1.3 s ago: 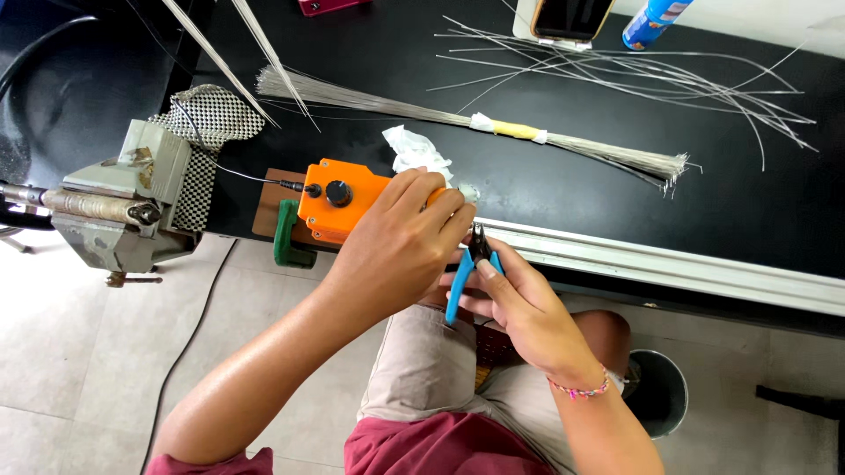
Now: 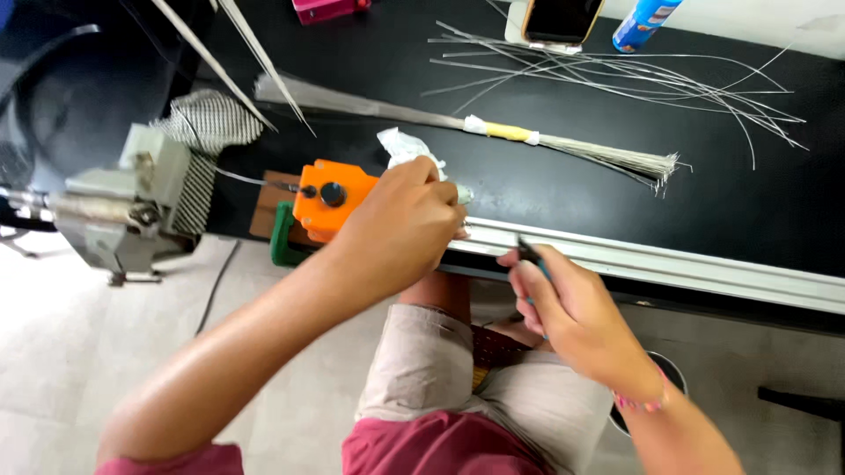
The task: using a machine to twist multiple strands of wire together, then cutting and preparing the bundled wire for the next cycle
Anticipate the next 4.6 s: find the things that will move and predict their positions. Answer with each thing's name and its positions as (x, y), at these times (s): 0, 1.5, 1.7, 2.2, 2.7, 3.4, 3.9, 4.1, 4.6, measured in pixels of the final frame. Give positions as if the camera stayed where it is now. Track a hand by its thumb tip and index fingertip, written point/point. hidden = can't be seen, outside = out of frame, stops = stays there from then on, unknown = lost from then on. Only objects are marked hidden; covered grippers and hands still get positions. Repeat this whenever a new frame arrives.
blue-handled wire cutters: (532, 259) outside stops
few silver wire strands: hidden hidden hidden (666, 163) (696, 168) outside (589, 383) (673, 396) (706, 385)
left hand: (465, 222)/(443, 230) (498, 227)/(499, 204) (494, 226)/(493, 204) (489, 219)/(483, 208) (494, 229)/(484, 220) (840, 221)/outside (556, 415)/(537, 317) (680, 420)/(668, 399) (706, 377)/(707, 386)
right hand: (529, 265)/(507, 277) (830, 258)/(807, 240) (717, 157)/(706, 153) (679, 163)/(677, 181) (734, 175)/(726, 189) outside (732, 412)/(709, 389) (705, 397)/(687, 389) (716, 400)/(720, 366)

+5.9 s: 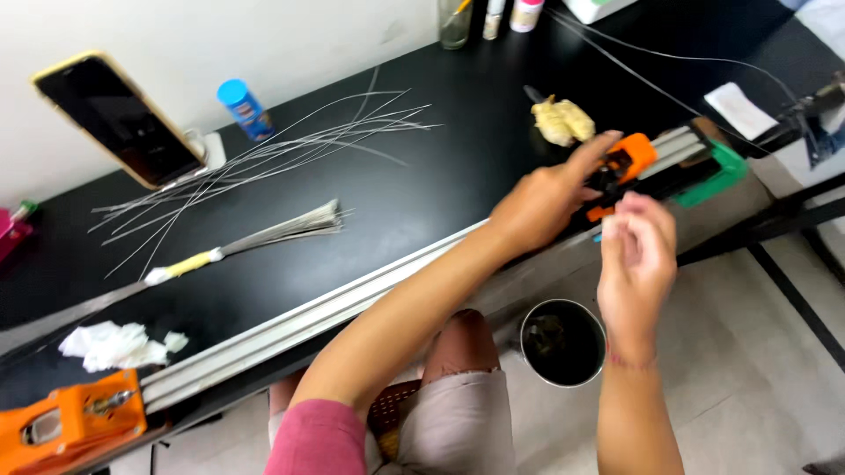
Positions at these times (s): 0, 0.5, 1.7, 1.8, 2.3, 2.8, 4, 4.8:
pliers with yellow padded handles: (560, 119) (560, 119) (560, 119) (560, 119) (560, 119) (560, 119) (558, 125) (597, 215)
few silver wire strands: (503, 290) (585, 216) (579, 210) (577, 206) (510, 276) (506, 273) (520, 271) (514, 277)
left hand: (598, 199)/(613, 140) (607, 181)/(613, 133) (573, 215)/(593, 161) (574, 204)/(591, 160) (564, 207)/(605, 180) (585, 185)/(610, 173) (552, 130)/(538, 129) (586, 200)/(584, 232)
right hand: (606, 224)/(606, 227) (624, 187)/(618, 189) (584, 196)/(580, 194) (583, 196)/(582, 194) (593, 188)/(598, 194) (609, 177)/(605, 185) (603, 165)/(607, 179) (605, 167)/(609, 175)

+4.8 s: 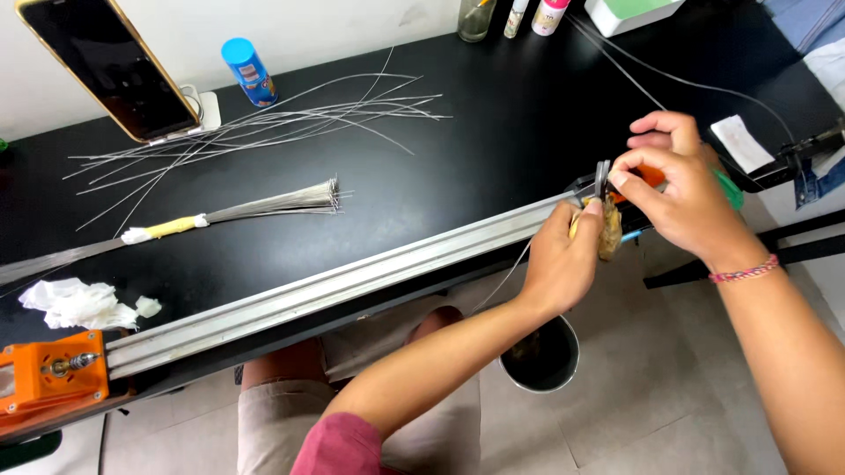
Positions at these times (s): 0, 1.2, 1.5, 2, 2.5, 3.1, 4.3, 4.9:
pliers with yellow padded handles: (601, 222) (555, 215) (558, 215) (561, 210) (551, 179) (549, 188) outside outside
few silver wire strands: (510, 274) (467, 277) (474, 274) (471, 273) (481, 289) (469, 293) (156, 409) (167, 398)
left hand: (592, 206)/(585, 238) (562, 205)/(551, 234) (564, 202)/(553, 234) (563, 201)/(558, 227) (572, 195)/(566, 168) (549, 210)/(555, 191) outside/(40, 471) outside
right hand: (614, 175)/(617, 184) (599, 188)/(590, 190) (591, 176)/(599, 198) (589, 184)/(592, 199) (591, 187)/(598, 197) (588, 193)/(588, 197) (106, 466)/(115, 465) (157, 448)/(144, 450)

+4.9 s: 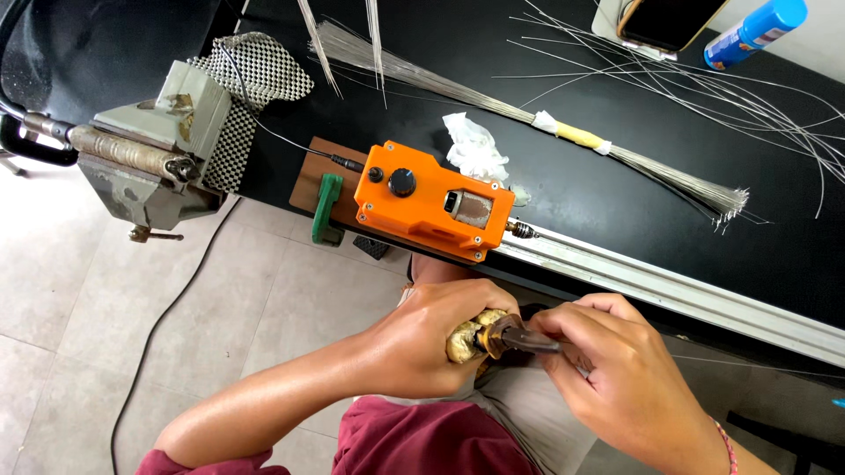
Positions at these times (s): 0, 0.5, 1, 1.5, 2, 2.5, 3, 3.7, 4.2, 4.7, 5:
pliers with yellow padded handles: (483, 336) (494, 295) (526, 271) (550, 264) (550, 269) (542, 272) (546, 304) (516, 321) (519, 293) (528, 293) (527, 287)
few silver wire strands: (713, 362) (797, 369) (554, 245) (559, 237) (558, 227) (590, 240) hidden hidden hidden hidden hidden
left hand: (475, 343)/(510, 329) (537, 336)/(534, 311) (538, 230)/(527, 242) (546, 223)/(537, 238) (561, 235)/(542, 239) (553, 235)/(535, 258) (528, 236)/(563, 253) (520, 221)/(577, 244) (551, 241)/(563, 247) (524, 219)/(551, 251) (513, 225)/(570, 243)
right hand: (546, 348)/(534, 341) (565, 340)/(573, 357) (553, 247)/(559, 261) (558, 247)/(563, 262) (553, 243)/(556, 255) (608, 247)/(595, 226) (547, 317)/(568, 311) (511, 338)/(499, 268) (528, 278)/(511, 257) (537, 253)/(514, 274) (535, 252)/(517, 273)

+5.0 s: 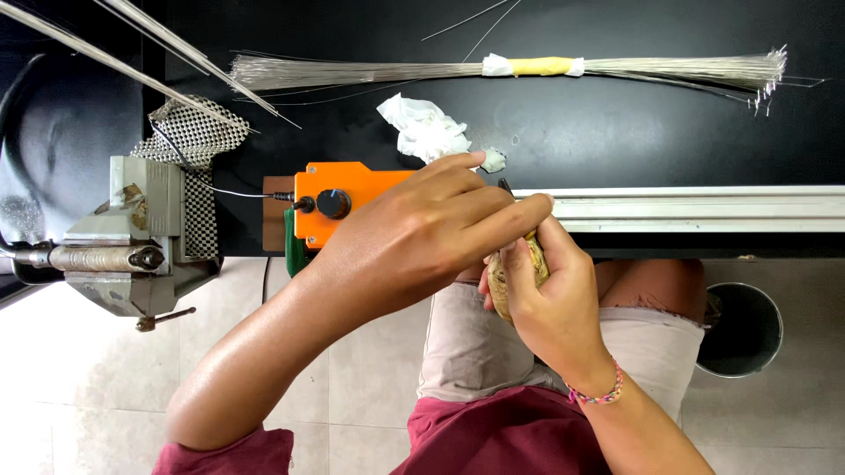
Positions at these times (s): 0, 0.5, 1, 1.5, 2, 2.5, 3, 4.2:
pliers with yellow padded handles: (512, 268) (513, 283) (514, 280) (548, 268) (549, 270) (517, 279) (522, 289) (541, 308)
few silver wire strands: hidden hidden hidden (569, 205) (552, 207) (548, 208) (558, 212) (572, 211)
left hand: (467, 210)/(527, 213) (475, 202)/(512, 225) (480, 205)/(509, 231) (494, 191)/(502, 212) (483, 212)/(474, 222) (510, 208)/(534, 213) (469, 214)/(465, 219) (442, 206)/(466, 224)
right hand: (507, 228)/(500, 255) (504, 276)/(488, 241) (516, 224)/(496, 254) (528, 232)/(527, 198) (529, 230)/(509, 212) (520, 233)/(495, 220) (525, 263)/(498, 233) (521, 298)/(524, 270)

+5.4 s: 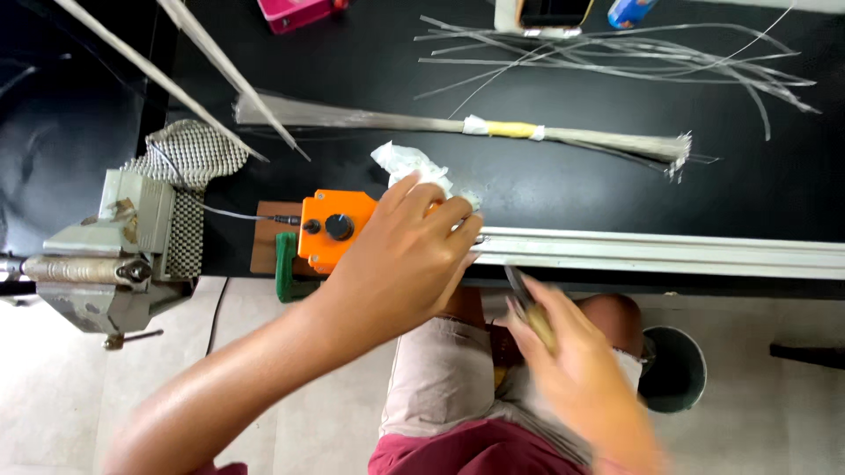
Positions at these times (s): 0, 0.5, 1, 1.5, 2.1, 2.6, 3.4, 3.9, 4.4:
single thin wire strand: hidden hidden hidden (170, 103) (134, 232) (248, 197) (405, 340) (507, 358) (515, 377)
left hand: (470, 250)/(465, 231) (421, 279)/(441, 250) (208, 206)/(193, 177) (246, 174)/(198, 124) (231, 266)/(216, 242) (335, 368)/(335, 371) outside/(166, 471) (473, 430)/(462, 417) (513, 411)/(555, 437)

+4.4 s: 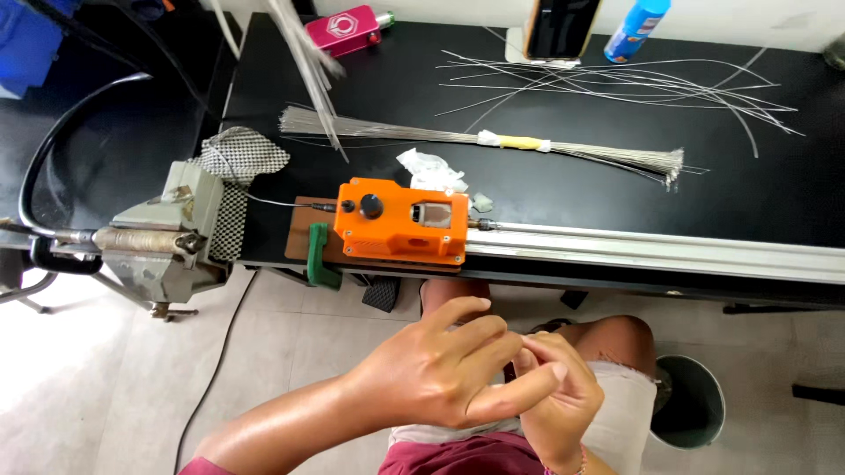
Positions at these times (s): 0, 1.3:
single thin wire strand: (523, 340) (490, 340)
left hand: (521, 353)/(557, 366) (494, 374)/(476, 386)
right hand: (516, 349)/(514, 346) (513, 385)/(516, 386)

